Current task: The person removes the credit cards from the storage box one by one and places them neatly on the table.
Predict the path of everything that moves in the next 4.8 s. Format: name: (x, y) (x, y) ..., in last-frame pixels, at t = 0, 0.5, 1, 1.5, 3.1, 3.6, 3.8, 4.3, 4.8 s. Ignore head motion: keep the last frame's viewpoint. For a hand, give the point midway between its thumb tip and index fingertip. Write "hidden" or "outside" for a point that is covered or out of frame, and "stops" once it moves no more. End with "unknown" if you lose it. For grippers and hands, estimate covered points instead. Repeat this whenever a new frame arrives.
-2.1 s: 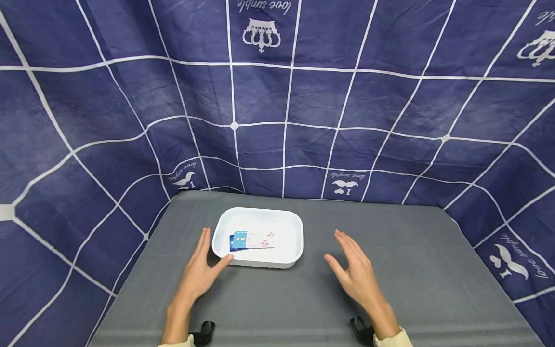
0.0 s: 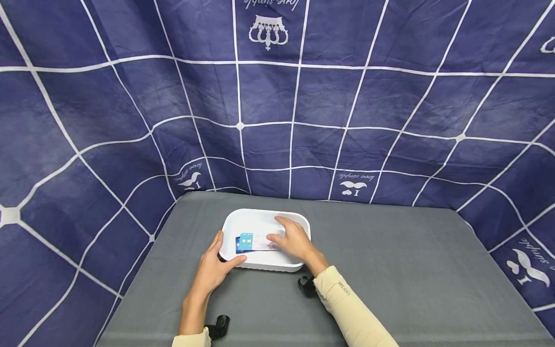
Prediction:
right hand: (267, 228) (265, 232) (263, 239) (262, 244) (261, 242) (260, 239) stops

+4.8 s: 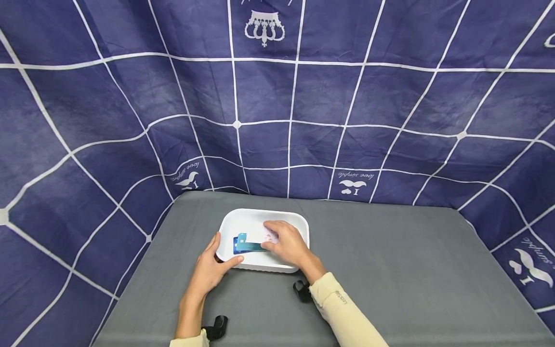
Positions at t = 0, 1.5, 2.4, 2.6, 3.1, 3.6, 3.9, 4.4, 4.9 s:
pink floral card: (262, 234) (326, 230) (323, 240) stops
right hand: (258, 236) (325, 234) (322, 242) (320, 243) (321, 244) (321, 244) (321, 244) (321, 232) (282, 229)

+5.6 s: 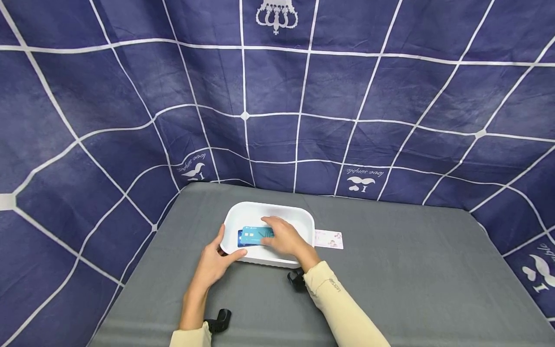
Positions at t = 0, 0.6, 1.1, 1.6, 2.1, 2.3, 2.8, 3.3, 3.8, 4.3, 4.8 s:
teal VIP card: (258, 235) (258, 235) (258, 235) (258, 235) (258, 235) (258, 234) (260, 234) (282, 231) (307, 235) (343, 239) (357, 243)

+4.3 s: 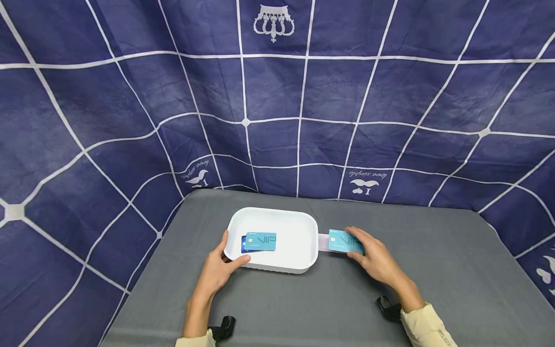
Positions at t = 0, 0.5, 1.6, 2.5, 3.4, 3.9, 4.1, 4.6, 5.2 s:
teal VIP card: (346, 242) (360, 246) stops
right hand: (346, 244) (362, 246) (365, 246) (365, 245) (362, 235) (316, 229) (292, 232) (262, 239) (258, 241)

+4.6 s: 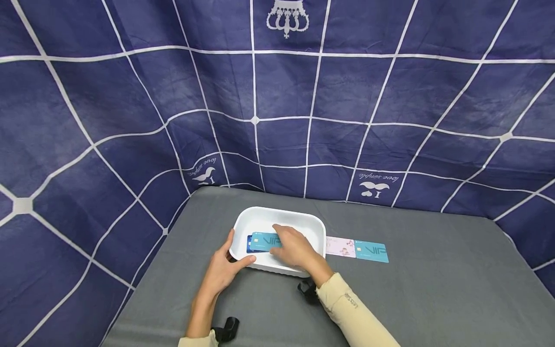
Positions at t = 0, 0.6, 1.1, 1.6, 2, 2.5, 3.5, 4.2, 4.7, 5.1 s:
teal VIP card: (266, 241) (266, 241) (265, 241) (266, 241) (266, 239) (265, 237) (302, 243) (374, 255) (397, 259) (406, 256)
right hand: (269, 241) (264, 241) (264, 242) (264, 241) (264, 240) (262, 237) (300, 246) (375, 259) (400, 261) (409, 258)

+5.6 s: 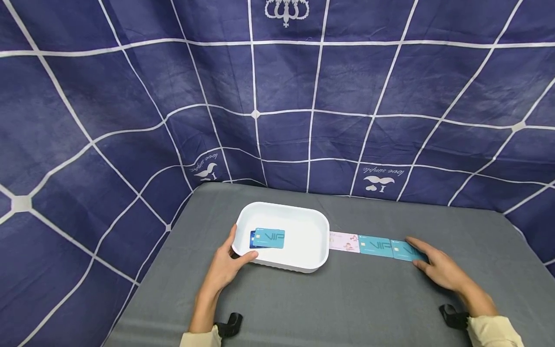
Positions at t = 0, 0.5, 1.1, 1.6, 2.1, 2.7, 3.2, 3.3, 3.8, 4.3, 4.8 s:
right hand: (410, 251) (409, 250) (410, 251) (411, 250) (411, 250) (405, 244) (358, 235) (342, 236) (285, 237) (266, 228) (264, 240)

